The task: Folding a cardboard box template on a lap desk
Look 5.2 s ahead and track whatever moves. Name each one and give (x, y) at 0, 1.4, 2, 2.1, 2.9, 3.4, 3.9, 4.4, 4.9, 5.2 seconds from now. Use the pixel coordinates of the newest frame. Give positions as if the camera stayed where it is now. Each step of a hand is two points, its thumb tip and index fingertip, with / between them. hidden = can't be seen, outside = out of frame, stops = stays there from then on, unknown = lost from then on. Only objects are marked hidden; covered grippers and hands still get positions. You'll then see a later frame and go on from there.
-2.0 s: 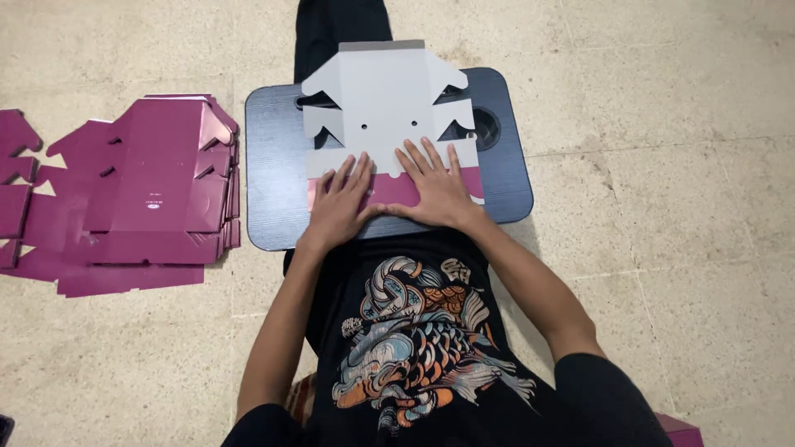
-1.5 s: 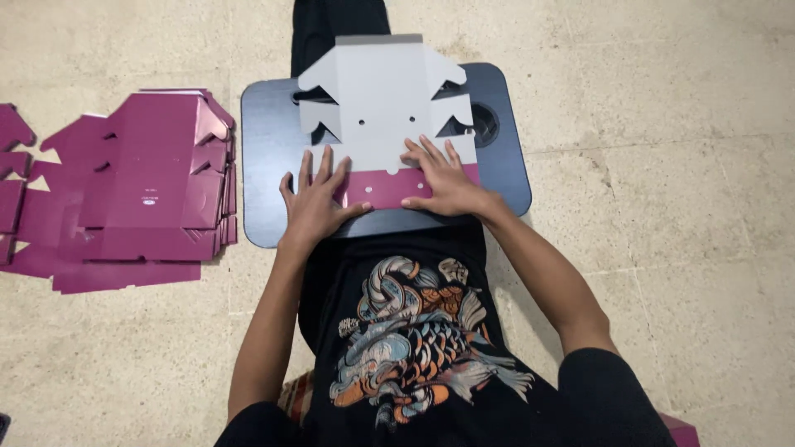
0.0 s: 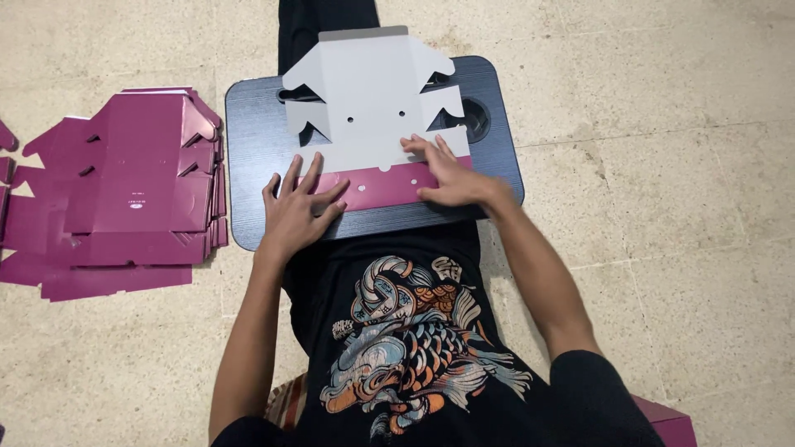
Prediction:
white and magenta cardboard box template: (376, 120) (379, 123) (379, 120) (378, 122) (378, 121) (384, 123) (386, 126) (385, 124) (384, 125) (398, 110)
left hand: (345, 203)/(350, 186) (365, 206)/(345, 189) (363, 208)/(346, 190) (363, 207)/(347, 190) (362, 206)/(347, 188) (365, 211)/(344, 189) (349, 209)/(344, 192) (357, 212)/(346, 191) (339, 218)/(332, 158) (333, 167)/(333, 131)
right hand: (409, 200)/(407, 154) (407, 203)/(421, 129) (379, 213)/(381, 137) (387, 211)/(387, 134) (387, 208)/(384, 143) (377, 210)/(381, 142) (436, 196)/(450, 137) (392, 209)/(402, 157) (433, 208)/(450, 161) (442, 209)/(444, 180)

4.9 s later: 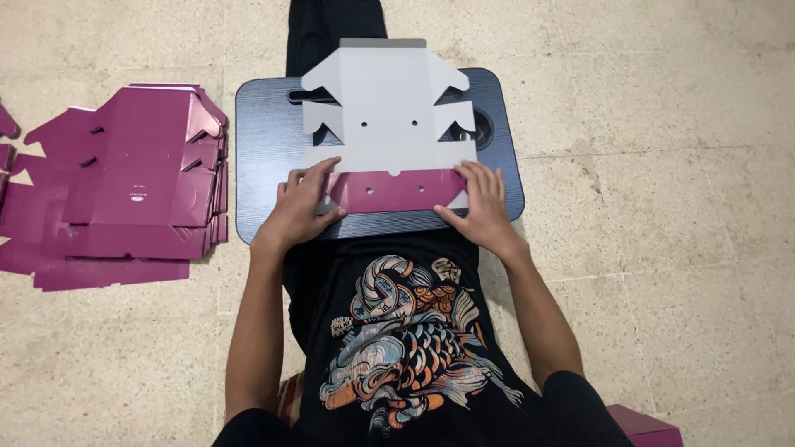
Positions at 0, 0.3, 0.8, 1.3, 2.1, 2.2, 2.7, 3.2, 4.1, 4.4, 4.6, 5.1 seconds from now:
white and magenta cardboard box template: (390, 128) (406, 114) (428, 147) (434, 145) (440, 158) stops
left hand: (341, 216)/(337, 157) (338, 166)/(340, 130) (299, 127)/(332, 111) (313, 218)/(338, 193) (339, 188)/(325, 153) (337, 185)/(320, 156) (332, 184)/(328, 175) (333, 194)/(326, 181) (325, 194)/(333, 182) (326, 198)/(336, 185) stops
right hand: (434, 211)/(452, 166) (442, 212)/(447, 183) (379, 231)/(368, 198) (356, 201)/(353, 164) (356, 195)/(360, 168) (358, 193)/(358, 166) (346, 170)/(353, 136) (332, 198)/(353, 147) (345, 199)/(351, 144) (338, 197)/(350, 144) (334, 199)/(349, 146) (347, 202)/(351, 148)

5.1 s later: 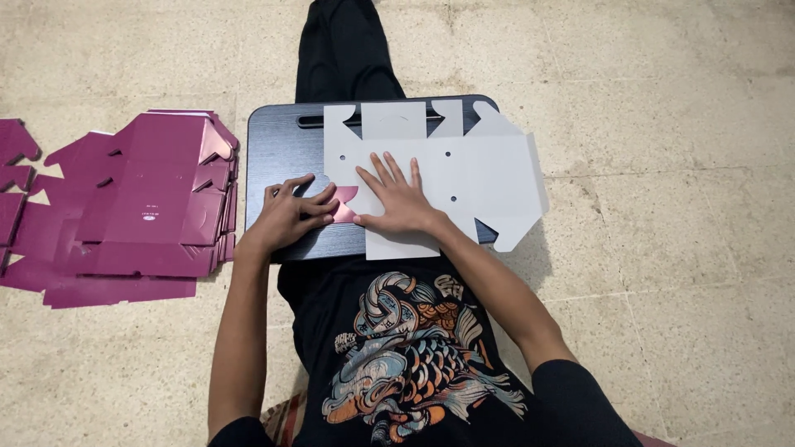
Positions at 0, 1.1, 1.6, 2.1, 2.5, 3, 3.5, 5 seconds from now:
left hand: (334, 221)/(339, 205) (334, 220)/(336, 197) (329, 221)/(332, 202) (329, 219)/(336, 202) (320, 218)/(331, 190) (337, 138)/(322, 108) (340, 113)/(324, 102) (332, 158)/(322, 145)
right hand: (351, 221)/(355, 169) (344, 214)/(352, 171) (345, 221)/(347, 175) (341, 219)/(350, 176) (354, 216)/(354, 180) (341, 217)/(354, 180) (353, 194)/(377, 151) (335, 145)/(361, 110)

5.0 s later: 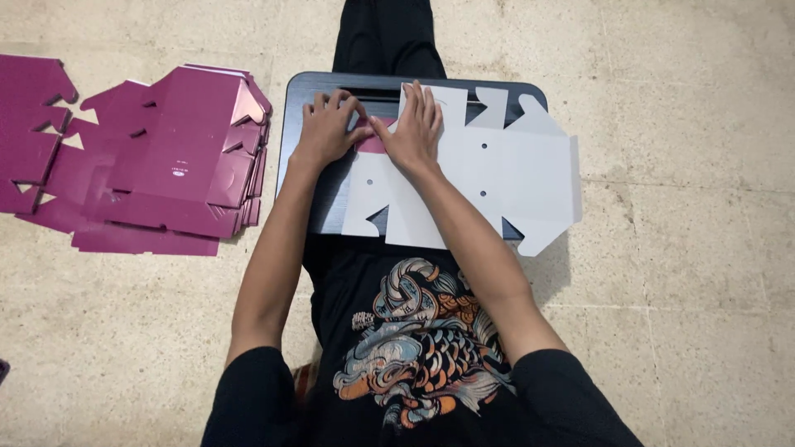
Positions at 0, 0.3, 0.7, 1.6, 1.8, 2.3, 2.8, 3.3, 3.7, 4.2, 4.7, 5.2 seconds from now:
left hand: (368, 136)/(360, 122) (368, 140)/(370, 123) (366, 137)/(362, 129) (371, 128)/(329, 87) (372, 129)/(329, 86) (368, 129)/(333, 87) (373, 127)/(333, 78) (360, 121)/(332, 80) (366, 129)/(331, 82) (368, 130)/(333, 88) stops
right hand: (373, 123)/(404, 90) (379, 117)/(410, 92) (377, 122)/(412, 91) (385, 123)/(409, 89) (377, 127)/(407, 91) (374, 125)/(406, 87) (378, 127)/(412, 88) (380, 126)/(415, 90) (380, 125)/(410, 92) (376, 125)/(411, 89) (378, 113)/(415, 81) (386, 125)/(416, 80)

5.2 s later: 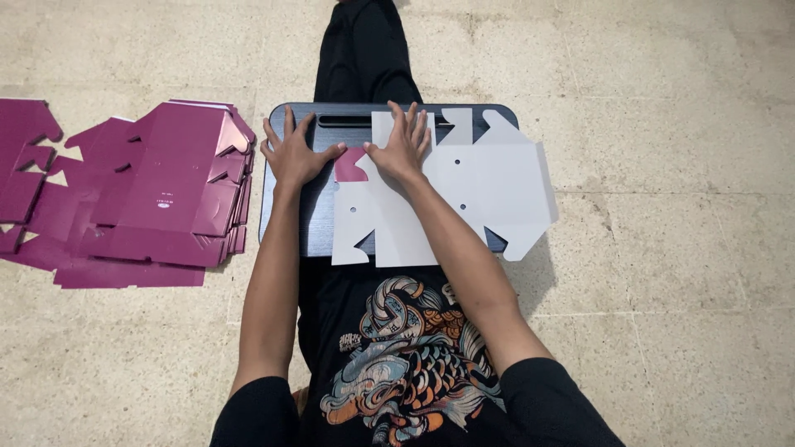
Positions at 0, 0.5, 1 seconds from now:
left hand: (345, 152)/(313, 115) (345, 151)/(313, 114) (332, 141)/(312, 116)

